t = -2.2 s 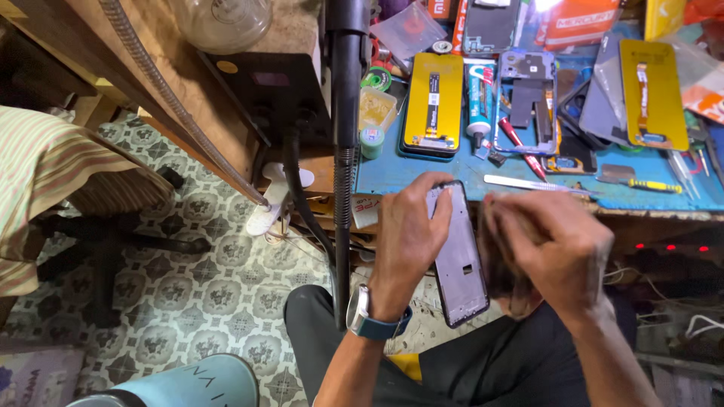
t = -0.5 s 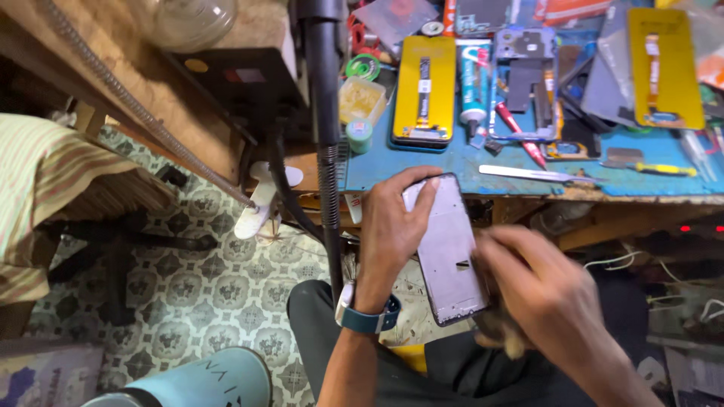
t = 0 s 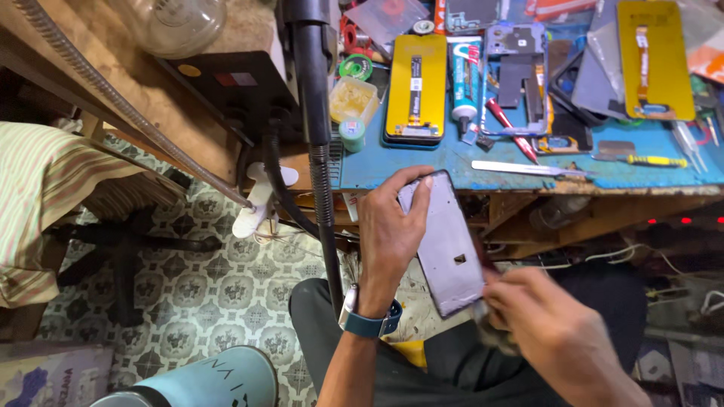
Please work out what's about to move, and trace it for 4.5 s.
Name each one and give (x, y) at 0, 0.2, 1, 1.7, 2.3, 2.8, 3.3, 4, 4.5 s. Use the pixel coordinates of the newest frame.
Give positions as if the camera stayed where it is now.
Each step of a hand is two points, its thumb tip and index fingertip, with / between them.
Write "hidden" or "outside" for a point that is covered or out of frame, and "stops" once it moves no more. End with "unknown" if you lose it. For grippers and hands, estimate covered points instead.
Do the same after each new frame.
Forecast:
grey phone frame with black rim: (443, 244) (455, 230) (425, 230) (422, 228) (422, 228) (422, 222) (422, 233) stops
red and cream patterned rag: (498, 328) (519, 337) (511, 254) (500, 252) (501, 253) (511, 275) (475, 271) (463, 269) (476, 253)
left hand: (427, 184)/(425, 174) (404, 185)/(399, 171) (399, 242)/(373, 218) (394, 235)/(386, 215) (397, 236)/(386, 214) (395, 224)/(387, 207) (394, 242)/(394, 231) (399, 245)/(399, 238) (397, 238)/(395, 235)
right hand: (504, 308)/(494, 287) (529, 298)/(526, 281) (506, 201)/(509, 189) (495, 220)/(473, 173) (525, 240)/(501, 209) (488, 223)/(491, 211) (464, 191)/(467, 178) (454, 197)/(447, 189) (494, 219)/(481, 191)

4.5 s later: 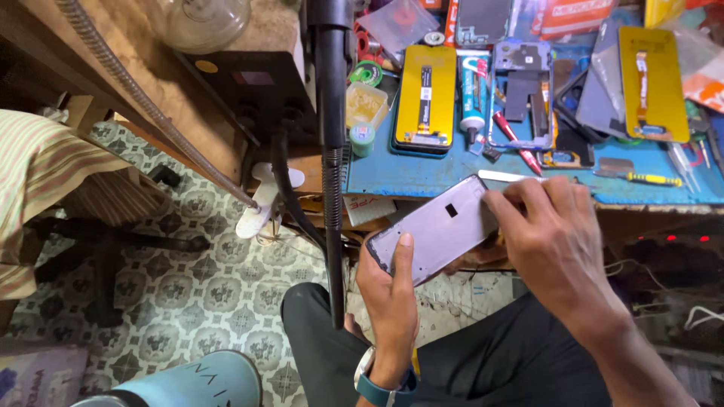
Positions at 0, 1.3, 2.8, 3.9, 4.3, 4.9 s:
grey phone frame with black rim: (433, 233) (442, 248) (435, 212) (433, 202) (424, 208) (425, 205)
red and cream patterned rag: (484, 253) hidden (483, 267) (517, 255) (497, 258) (490, 254)
left hand: (404, 236)/(401, 233) (424, 262)/(420, 258) (409, 242)/(377, 224) (414, 200)/(392, 154) (407, 205)/(387, 171) (406, 207)/(390, 175)
right hand: (503, 219)/(491, 190) (456, 186)/(464, 181) (498, 230)/(501, 219) (523, 203)/(523, 183) (513, 244)/(490, 204) (507, 211)/(492, 168)

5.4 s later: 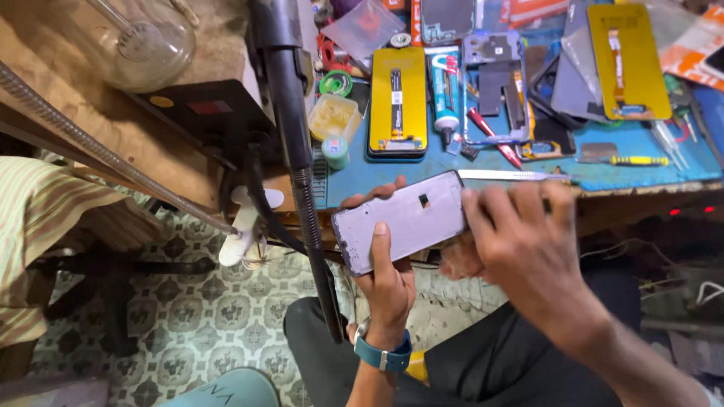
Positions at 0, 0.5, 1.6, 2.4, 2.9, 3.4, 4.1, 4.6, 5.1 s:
grey phone frame with black rim: (403, 222) (401, 222) (407, 230) (403, 234) (405, 234) (401, 233) (408, 236) (403, 232) (399, 232)
red and cream patterned rag: (462, 258) (459, 257) (558, 359) (548, 363) stops
slim silver scalpel: (511, 175) (511, 175) (511, 175) (580, 219) (502, 271) (519, 269) (518, 267) (519, 269) (497, 265)
left hand: (386, 224)/(364, 194) (385, 227)/(362, 195) (387, 236)/(361, 207) (383, 242)/(358, 210) (383, 243)/(361, 214) (386, 240)/(361, 209) (394, 240)/(371, 211) (386, 237)/(361, 206) (385, 237)/(363, 209)
right hand: (482, 216)/(468, 178) (479, 224)/(467, 184) (631, 327)/(626, 299) (555, 212)/(558, 197) (482, 244)/(477, 230) (490, 242)/(487, 231) (491, 241)/(483, 226) (492, 244)/(483, 228) (478, 247)/(465, 225)

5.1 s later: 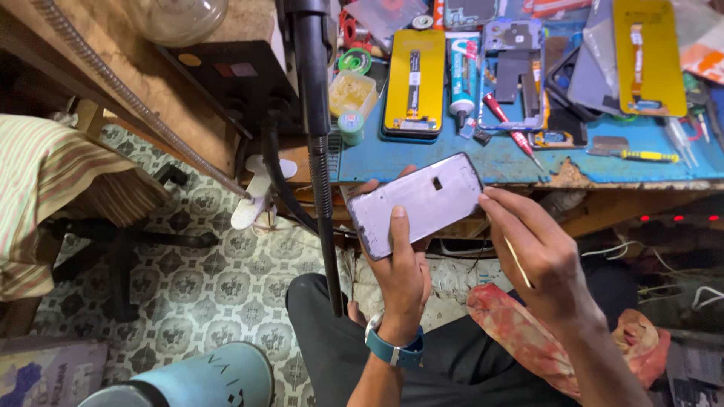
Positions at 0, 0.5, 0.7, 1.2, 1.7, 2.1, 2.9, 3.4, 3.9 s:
grey phone frame with black rim: (415, 206) (415, 204) (418, 209) (416, 207) (425, 220) stops
slim silver scalpel: (509, 245) (504, 246) (507, 255) (509, 235) (534, 257) (526, 255) (513, 251) (520, 251) (525, 247)
left hand: (401, 210)/(381, 182) (398, 214)/(376, 185) (400, 214)/(378, 184) (399, 214)/(376, 187) (407, 231)/(386, 201) stops
right hand: (493, 225)/(483, 201) (497, 226)/(484, 197) (497, 223)/(485, 195) (491, 210)/(487, 192) (510, 229)/(506, 211) (504, 231)/(501, 210) (495, 221)/(489, 200) (501, 225)/(496, 208) (503, 224)/(496, 207)

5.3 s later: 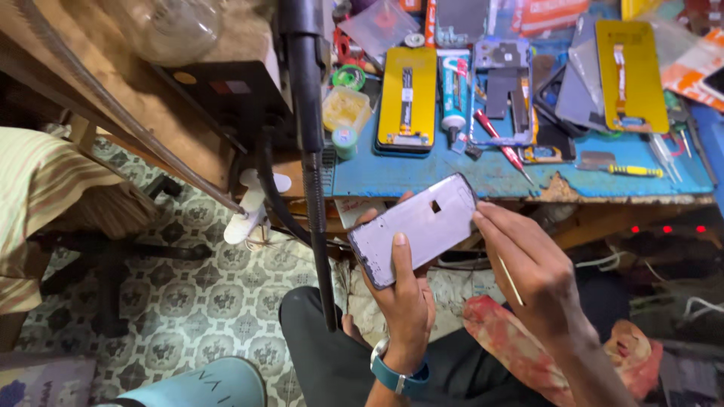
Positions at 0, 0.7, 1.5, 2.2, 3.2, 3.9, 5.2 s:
grey phone frame with black rim: (414, 231) (418, 227) (430, 228) (418, 229) (425, 230) (507, 271) (455, 242)
slim silver scalpel: (502, 262) (576, 284) (525, 218) (541, 241) (530, 243) (598, 244) (495, 239)
left hand: (399, 236)/(377, 208) (402, 235)/(381, 206) (424, 234)/(403, 204) (406, 232)/(387, 204) (401, 245)/(375, 218) (497, 318)/(495, 281) (478, 264)/(473, 231)
right hand: (485, 228)/(478, 205) (514, 211)/(511, 195) (492, 203)/(480, 185) (505, 227)/(488, 205) (508, 215)/(524, 199) (537, 241)/(541, 211) (484, 231)/(481, 210)

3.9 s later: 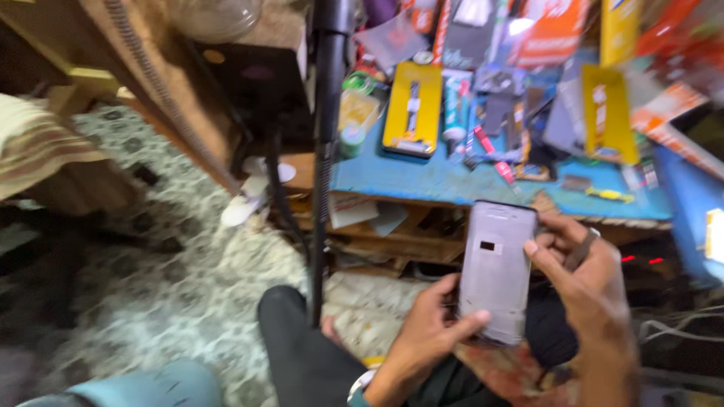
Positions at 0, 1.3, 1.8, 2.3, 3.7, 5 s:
grey phone frame with black rim: (497, 272) (454, 240) (453, 243) (455, 243) stops
slim silver scalpel: (578, 252) (490, 240) (488, 239) (488, 240) (512, 258) (495, 255)
left hand: (487, 314)/(485, 282) (474, 261)/(471, 231) stops
right hand: (525, 247)/(529, 221) (481, 232)/(480, 211) (481, 230)/(477, 207) (479, 231)/(477, 209) (502, 239)/(502, 218) (485, 239)/(483, 212)

